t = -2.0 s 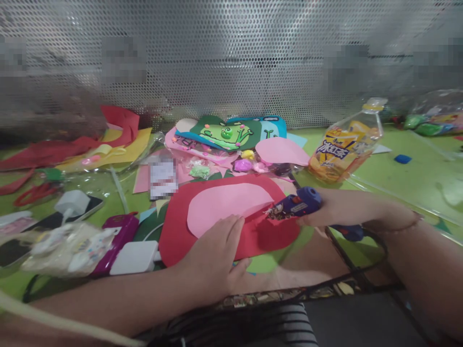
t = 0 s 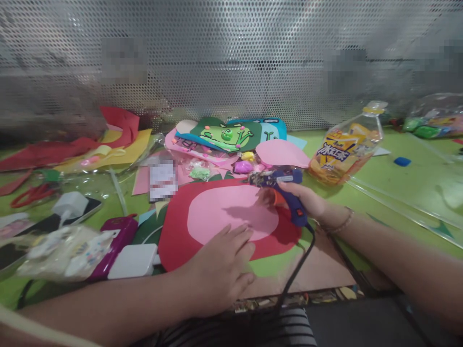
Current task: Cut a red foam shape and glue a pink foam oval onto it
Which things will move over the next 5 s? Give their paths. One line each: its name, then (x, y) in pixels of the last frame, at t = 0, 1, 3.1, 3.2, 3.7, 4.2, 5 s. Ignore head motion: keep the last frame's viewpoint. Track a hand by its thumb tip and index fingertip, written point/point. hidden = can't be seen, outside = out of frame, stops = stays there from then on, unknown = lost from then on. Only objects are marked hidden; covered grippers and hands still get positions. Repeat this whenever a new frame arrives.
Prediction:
blue hot glue gun: (284, 182) (293, 174) hidden hidden (312, 194) (280, 195) (283, 187)
red rounded foam sheet: (231, 223) (231, 223) (231, 223) (231, 223) (231, 223) (233, 223) (245, 214)
large pink foam oval: (232, 214) (232, 214) (232, 212) (232, 212) (233, 215) (234, 215) (246, 207)
left hand: (254, 275)/(253, 249) (254, 277)/(253, 243) (250, 271)/(250, 232) (250, 271)/(250, 233) (254, 272)/(255, 252) (264, 297)/(259, 248) (258, 282)/(253, 235)
right hand: (274, 185)/(274, 195) (284, 175)/(273, 181) unknown

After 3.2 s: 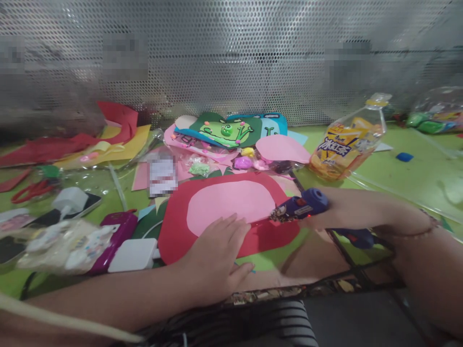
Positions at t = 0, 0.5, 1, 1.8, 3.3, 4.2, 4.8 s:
blue hot glue gun: hidden (312, 188) (279, 190) (282, 182) (321, 170) (303, 167) (288, 174)
red rounded foam sheet: (230, 218) (230, 218) (232, 218) (244, 209) (234, 217) (248, 202) (257, 212)
large pink foam oval: (231, 207) (232, 210) (233, 210) (245, 202) (237, 211) (251, 197) (257, 206)
left hand: (249, 265)/(249, 228) (253, 266)/(254, 246) (262, 290)/(258, 242) (256, 276)/(252, 229) (249, 266)/(246, 243) (247, 255)/(242, 226) (249, 263)/(247, 230)

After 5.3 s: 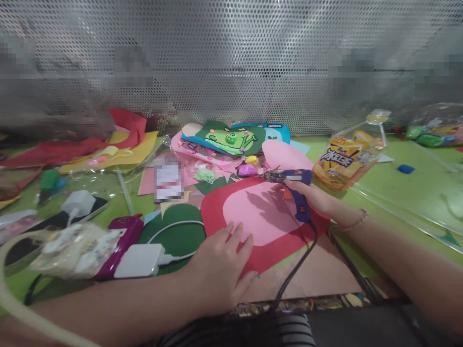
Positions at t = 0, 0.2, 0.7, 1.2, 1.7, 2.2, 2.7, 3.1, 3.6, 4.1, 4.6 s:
blue hot glue gun: (294, 182) (302, 177) (306, 173) (315, 177) (290, 181) (301, 176) (307, 176) (305, 181) (310, 174) (327, 158) (308, 183)
red rounded foam sheet: (262, 220) (257, 214) (250, 212) (246, 209) (239, 216) (237, 215) (233, 216) stops
large pink foam oval: (262, 213) (258, 210) (251, 206) (248, 203) (242, 207) (239, 207) (236, 208) stops
left hand: (255, 274)/(252, 239) (255, 273)/(249, 237) (256, 272)/(245, 236) (252, 259)/(248, 234) (253, 261)/(246, 232) (248, 257)/(242, 231) (242, 250)/(239, 230) stops
right hand: (283, 179)/(276, 187) (291, 174)/(287, 179) (295, 171)/(287, 174) (302, 176)/(298, 175) (283, 179)/(276, 185) (290, 174)/(290, 178) (293, 180)/(297, 184) (295, 190)/(297, 194) (300, 177)/(300, 179) (310, 161)/(307, 160) (295, 194)/(300, 195)

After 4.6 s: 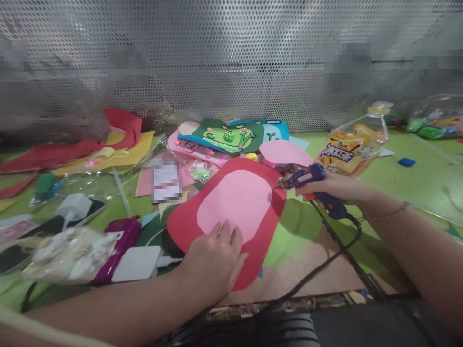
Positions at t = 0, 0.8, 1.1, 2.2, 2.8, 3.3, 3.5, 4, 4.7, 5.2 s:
blue hot glue gun: (308, 179) (304, 180) (307, 175) (294, 180) (295, 177) (299, 174) (298, 176) (293, 176) (287, 193) (284, 191)
red rounded foam sheet: (231, 217) (231, 217) (231, 217) (232, 221) (234, 224) (234, 225) stops
left hand: (242, 251)/(238, 230) (244, 251)/(238, 230) (241, 248)/(239, 231) (241, 250)/(238, 225) (247, 253)/(250, 232) (251, 263)/(248, 228) (251, 263)/(248, 227) (247, 255)/(248, 227) (246, 253)/(249, 231) (248, 259)/(257, 248)
right hand: (296, 191)/(300, 192) (292, 191)/(295, 193) (293, 183)/(296, 185) (281, 188)/(281, 190) (283, 184)/(281, 182) (285, 178)/(283, 180) (285, 181)/(281, 181) (284, 181)/(282, 182) (279, 199)/(271, 202) (276, 196)/(269, 199)

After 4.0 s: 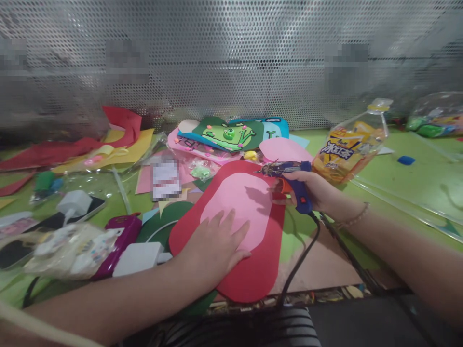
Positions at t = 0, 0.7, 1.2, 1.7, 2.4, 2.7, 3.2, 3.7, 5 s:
blue hot glue gun: (292, 173) (286, 190) (283, 188) (305, 172) (311, 186) (300, 187) (297, 189) (295, 209) (300, 211)
large pink foam oval: (236, 212) (234, 212) (229, 210) (230, 200) stops
left hand: (247, 252)/(248, 224) (246, 249)/(248, 228) (247, 255)/(257, 245) (237, 238)/(236, 225) (235, 237)/(238, 208) (235, 237)/(240, 211) (235, 237)/(241, 213) (243, 244)/(241, 213) (243, 246)/(242, 215)
right hand: (283, 178)/(281, 179) (278, 195)/(271, 198) (275, 193)/(268, 195) (290, 182)/(287, 183) (304, 207)/(312, 207) (294, 204)/(298, 202) (292, 207)/(300, 206) (298, 229)/(277, 221) (302, 230)/(306, 228)

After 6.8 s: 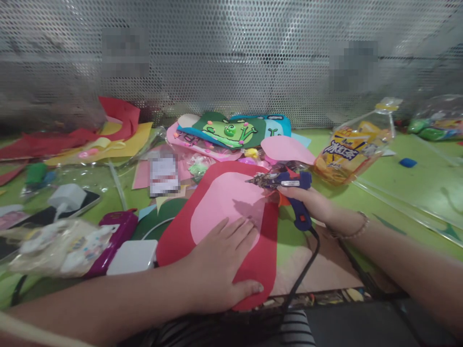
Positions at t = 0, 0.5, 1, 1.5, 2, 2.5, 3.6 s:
red rounded foam sheet: (224, 227) (226, 226) (226, 226) (232, 222) (239, 220) (258, 230) (247, 226)
large pink foam oval: (227, 214) (228, 215) (228, 214) (232, 214) (239, 211) (251, 218) (237, 199)
left hand: (263, 288)/(259, 234) (254, 265)/(241, 222) (251, 254)/(246, 222) (245, 253)/(237, 216) (245, 257)/(244, 226) (243, 265)/(261, 252) (215, 230)/(222, 231)
right hand: (277, 189)/(273, 191) (278, 187)/(272, 198) (277, 187)/(268, 201) (280, 190)/(268, 200) (283, 181)/(273, 194) (283, 179)/(270, 186) unknown

